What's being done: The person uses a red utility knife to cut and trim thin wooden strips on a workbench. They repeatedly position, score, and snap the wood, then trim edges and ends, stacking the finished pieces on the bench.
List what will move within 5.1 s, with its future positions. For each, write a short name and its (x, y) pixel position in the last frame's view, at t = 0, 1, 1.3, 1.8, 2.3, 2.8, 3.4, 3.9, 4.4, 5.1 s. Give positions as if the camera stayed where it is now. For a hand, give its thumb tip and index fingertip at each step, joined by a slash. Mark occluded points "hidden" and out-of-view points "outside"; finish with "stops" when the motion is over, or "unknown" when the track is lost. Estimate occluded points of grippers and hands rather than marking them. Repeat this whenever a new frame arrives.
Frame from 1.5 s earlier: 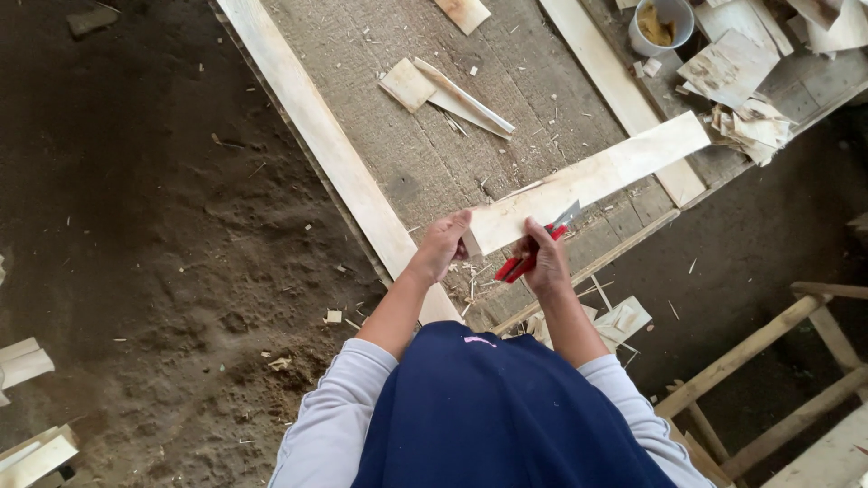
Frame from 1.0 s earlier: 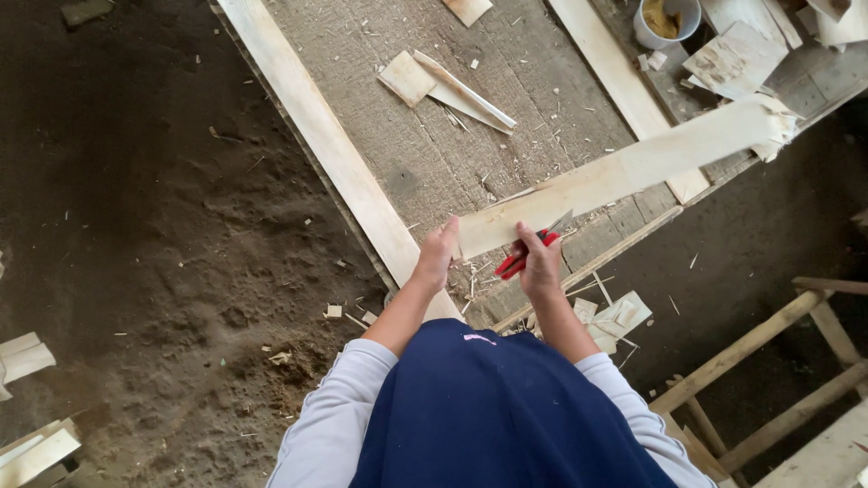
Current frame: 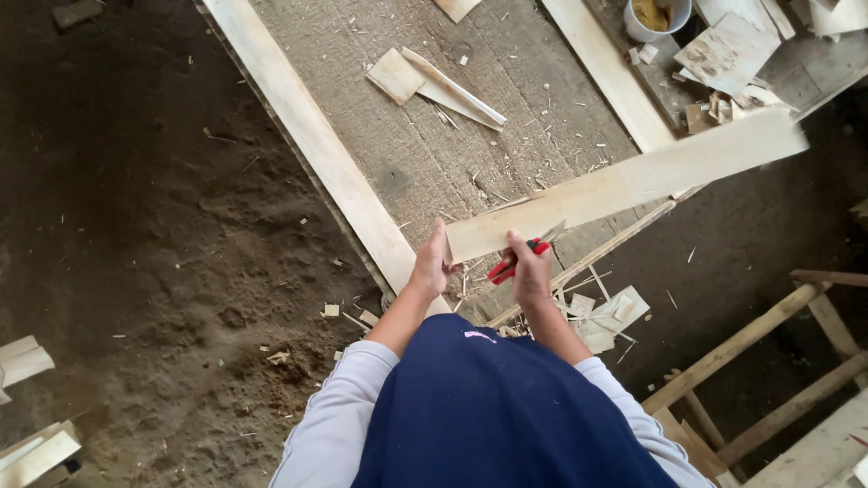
red utility knife: (523, 256) (524, 258) (525, 257) (521, 258) (483, 259) (484, 263) (488, 249) (471, 251) (454, 253) (465, 264)
pale wooden strip: (624, 184) (600, 200) (606, 190) (599, 187) (552, 168) (567, 146) (554, 184) (555, 171) (562, 175) (559, 178)
left hand: (439, 220)/(457, 233) (446, 236)/(462, 256) (460, 257)/(459, 271) (423, 246)/(427, 251) (400, 249)/(408, 258) (409, 255)/(404, 269) (443, 240)/(440, 244) (498, 247)/(476, 245) (510, 265)/(468, 237) (489, 254)/(472, 242)
right hand: (509, 232)/(514, 247) (512, 231)/(521, 244) (511, 231)/(520, 243) (506, 233)/(515, 246) (463, 239)/(475, 253) (461, 244)/(468, 263) (475, 256)/(484, 244) (456, 267)/(462, 267) (472, 283)/(477, 283) (463, 293)/(471, 291)

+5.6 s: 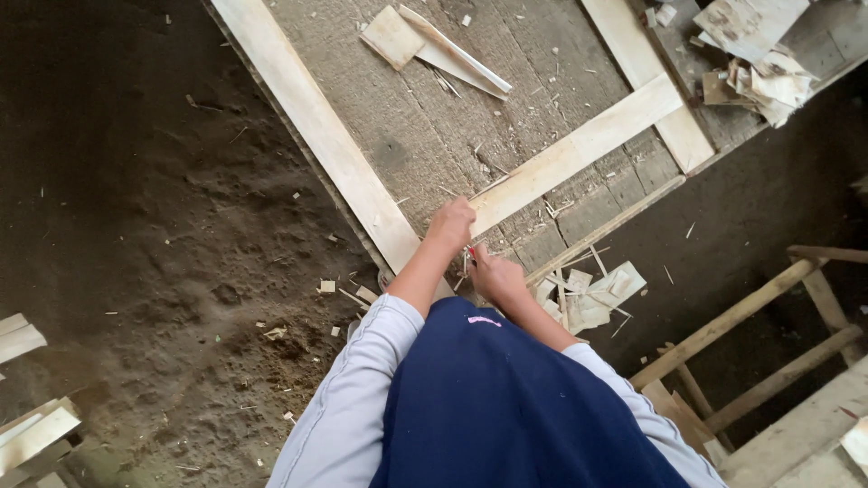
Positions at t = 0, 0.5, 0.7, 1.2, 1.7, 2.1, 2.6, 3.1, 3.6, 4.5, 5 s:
red utility knife: (472, 253) (478, 260) (480, 262) (486, 268) (517, 259) (495, 259) (543, 256) (524, 235) (549, 234) (549, 248) (507, 255)
pale wooden strip: (567, 156) (568, 157) (570, 155) (570, 154) (560, 170) (552, 221) (564, 198) (495, 131) (464, 212) (531, 224) (544, 239)
left hand: (466, 226)/(470, 226) (465, 223)/(466, 217) (463, 224)/(466, 216) (464, 226)/(466, 208) (474, 238)/(482, 215) (465, 263)/(467, 253) (477, 262)/(475, 259) (508, 240)/(496, 209) (464, 226)/(478, 225) (424, 268)/(420, 250) (450, 287)/(451, 264)
right hand: (470, 270)/(480, 262) (468, 268)/(472, 260) (471, 270)/(475, 264) (480, 280)/(493, 277) (504, 269)/(517, 267) (488, 270)/(498, 264) (520, 240)/(545, 240) (515, 231)/(521, 227) (525, 233)/(537, 229) (536, 242)/(552, 234) (496, 262)/(504, 254)

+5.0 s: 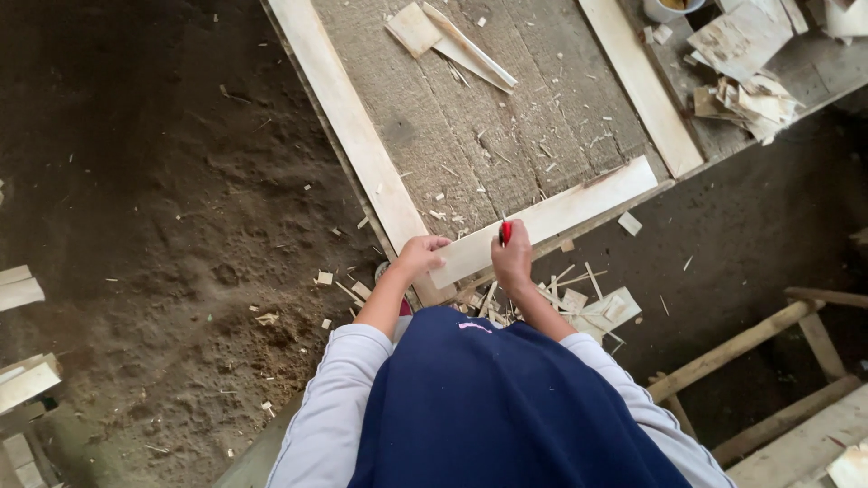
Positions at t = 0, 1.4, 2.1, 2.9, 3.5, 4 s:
red utility knife: (506, 233) (509, 244) (518, 237) (522, 240) (455, 236) (437, 231)
pale wooden strip: (542, 221) (560, 220) stops
left hand: (448, 263)/(451, 243) (452, 266)/(461, 255) (455, 270)/(464, 255) (440, 249)/(446, 249) (431, 254)/(433, 250) (415, 257)/(414, 247)
right hand: (494, 239)/(502, 232) (500, 261)/(504, 229) (509, 254)/(515, 223) (513, 252)/(518, 223) (449, 235)/(438, 220) (435, 229)/(431, 224)

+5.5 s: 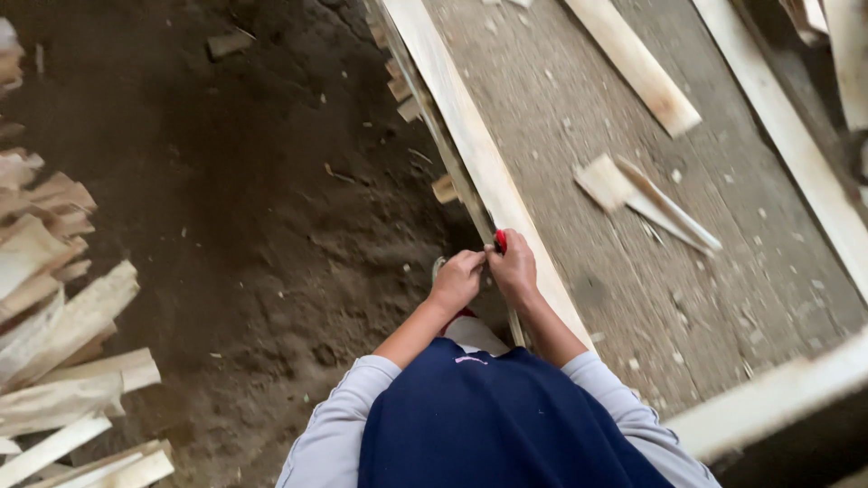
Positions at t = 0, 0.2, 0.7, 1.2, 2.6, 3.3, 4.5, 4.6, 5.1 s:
red utility knife: (499, 240) (480, 187) (468, 70) outside outside outside outside outside outside
left hand: (482, 268)/(487, 262) (464, 213)/(471, 207) (449, 98)/(452, 102) outside outside outside outside outside outside
right hand: (487, 249)/(499, 244) (470, 188)/(480, 184) (454, 74)/(463, 73) outside outside outside outside outside outside

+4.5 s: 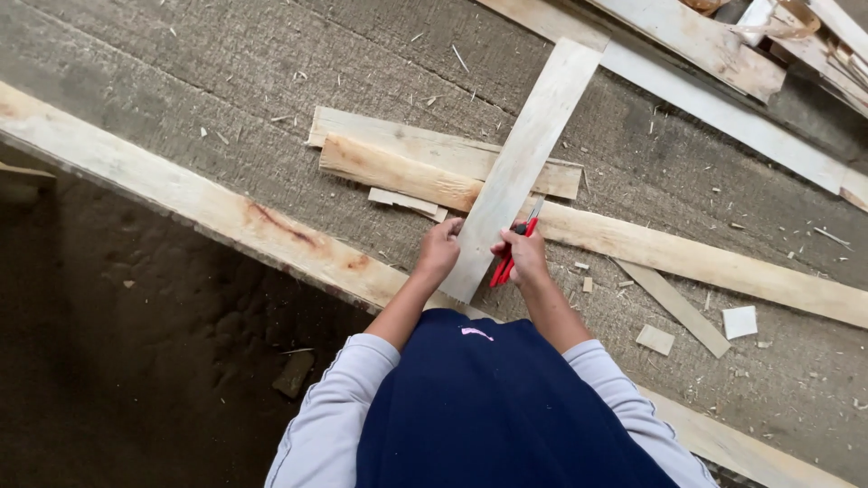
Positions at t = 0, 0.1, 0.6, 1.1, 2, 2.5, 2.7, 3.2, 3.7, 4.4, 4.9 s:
red utility knife: (514, 249) (517, 253) (497, 274) (358, 232) (131, 120) (86, 40) (60, 15) outside outside outside outside
grey-stained wooden strip: (523, 163) (523, 161) (485, 131) (311, 152) (131, 12) outside outside outside outside outside outside
left hand: (455, 236)/(467, 220) (457, 242)/(468, 224) (450, 273)/(439, 250) (287, 230)/(288, 210) (58, 113)/(51, 86) (2, 46)/outside outside outside outside outside outside
right hand: (502, 228)/(507, 223) (502, 231)/(507, 225) (471, 262)/(481, 242) (328, 242)/(337, 214) (101, 107)/(121, 89) (57, 22)/(77, 10) (34, 5)/outside outside outside outside outside

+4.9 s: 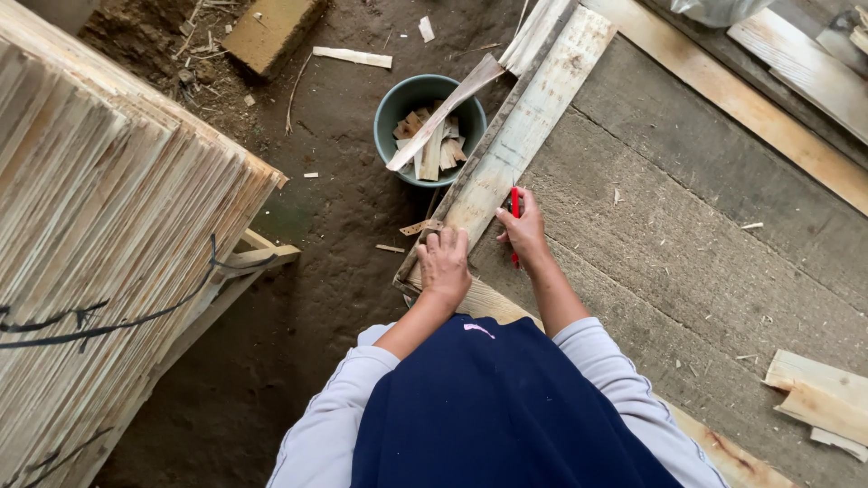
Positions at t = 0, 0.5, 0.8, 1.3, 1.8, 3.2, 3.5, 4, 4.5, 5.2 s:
red utility knife: (515, 217) (513, 219) (510, 218) (526, 253) (577, 261) (668, 313) (688, 309) (689, 284) (692, 288) (695, 288)
grey-stained wooden strip: (523, 133) (523, 133) (526, 129) (589, 121) (627, 157) (545, 231) (554, 229) stops
left hand: (459, 261)/(461, 238) (449, 231)/(457, 226) (460, 238)/(462, 232) (499, 198)/(497, 180) (543, 228)/(547, 195) (615, 286)/(636, 249) (659, 292)/(667, 252) stops
right hand: (502, 210)/(516, 189) (502, 208)/(512, 199) (499, 203)/(506, 202) (513, 229)/(521, 226) (565, 237)/(575, 229) (665, 300)/(672, 292) (683, 298)/(688, 300) (677, 288)/(688, 290) (685, 297)/(693, 294) (690, 296)/(696, 295)

